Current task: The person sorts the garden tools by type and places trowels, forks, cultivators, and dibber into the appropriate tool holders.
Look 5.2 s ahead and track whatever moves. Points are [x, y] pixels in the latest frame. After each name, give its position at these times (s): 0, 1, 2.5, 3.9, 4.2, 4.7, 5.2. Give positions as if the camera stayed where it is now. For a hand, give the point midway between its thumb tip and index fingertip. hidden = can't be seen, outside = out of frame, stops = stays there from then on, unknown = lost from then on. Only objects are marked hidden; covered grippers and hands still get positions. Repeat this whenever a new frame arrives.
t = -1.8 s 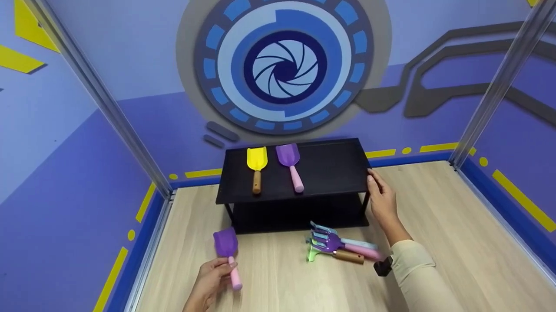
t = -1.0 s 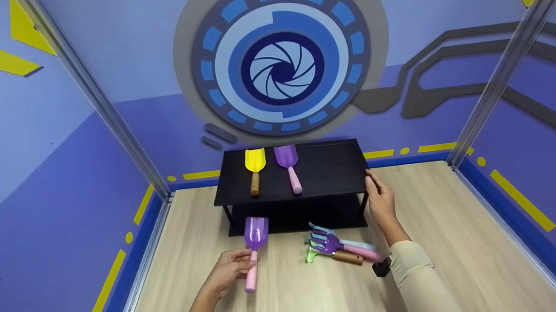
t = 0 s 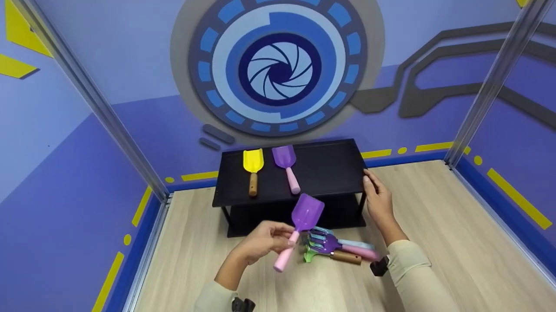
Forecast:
purple trowel with pink handle: [297, 231] [335, 183] [333, 170] [332, 165] stops
left hand: [298, 241] [343, 193] [339, 176] [333, 170] stops

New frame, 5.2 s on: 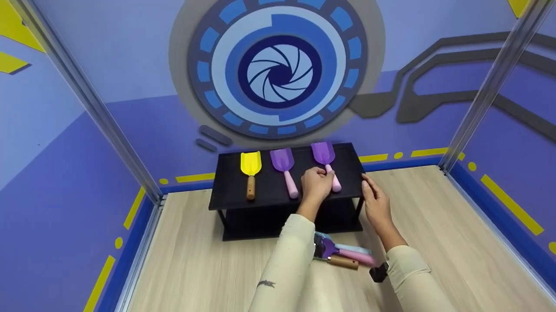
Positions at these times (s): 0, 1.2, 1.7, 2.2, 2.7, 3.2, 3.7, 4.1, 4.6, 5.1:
light blue garden fork: [339, 246] [339, 246] [339, 246] [339, 246] [339, 246] [339, 246] [339, 246] [339, 247] [339, 242] [344, 231]
left hand: [332, 175] [327, 214] [261, 238] [229, 229] [209, 207] [218, 198] stops
right hand: [365, 180] [379, 201] [375, 236] [370, 248] [363, 250] [360, 255] [362, 255] [361, 255] [362, 249] [369, 242]

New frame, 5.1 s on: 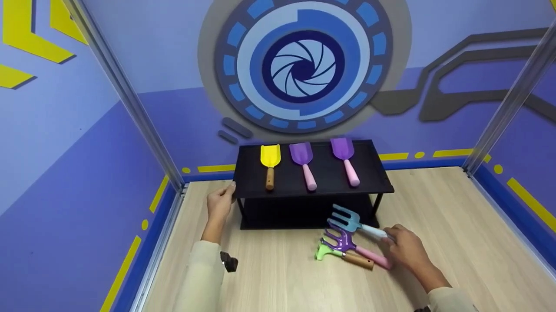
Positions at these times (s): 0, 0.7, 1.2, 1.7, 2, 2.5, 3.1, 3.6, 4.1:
light blue garden fork: [361, 226] [361, 223] [359, 219] [355, 216] stops
right hand: [385, 238] [379, 240] [370, 235] [365, 233] [365, 233] [363, 236] [364, 234] [362, 236] [362, 239]

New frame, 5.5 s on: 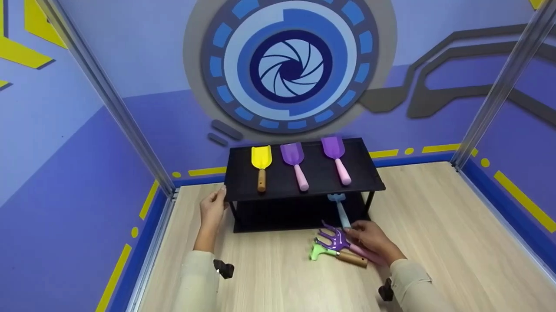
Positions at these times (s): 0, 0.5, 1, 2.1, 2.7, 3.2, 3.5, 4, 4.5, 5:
purple cultivator with pink handle: [349, 245] [349, 245] [349, 245] [349, 245] [349, 245] [349, 245] [350, 248] [346, 250] [341, 239] [327, 228]
right hand: [349, 233] [349, 231] [351, 229] [347, 227] [346, 228] [354, 240] [362, 252] [358, 259] [351, 247] [334, 234]

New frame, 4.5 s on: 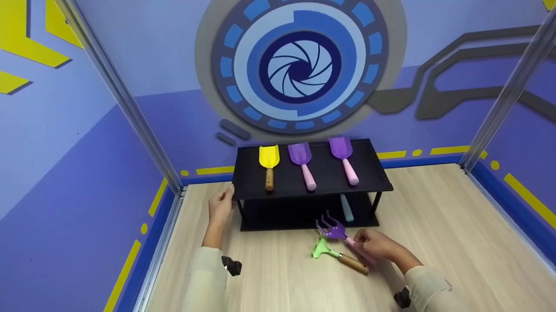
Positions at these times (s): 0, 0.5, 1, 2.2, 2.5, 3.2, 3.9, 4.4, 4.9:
purple cultivator with pink handle: [347, 239] [334, 228] [326, 222] [319, 217] [315, 213] [311, 209] [311, 205] [311, 203] [310, 200]
right hand: [357, 248] [341, 234] [335, 232] [334, 237] [327, 237] [323, 237] [320, 233] [319, 229] [318, 229]

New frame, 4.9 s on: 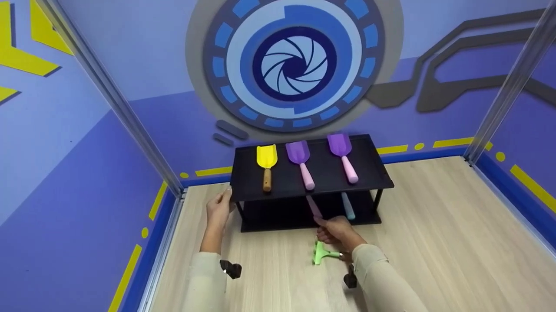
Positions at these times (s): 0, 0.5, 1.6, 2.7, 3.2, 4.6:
green rake with wooden handle: [341, 255] [341, 255] [341, 255] [340, 256] [327, 252] [303, 241]
right hand: [318, 228] [320, 228] [348, 237] [355, 264] [342, 261] [314, 250]

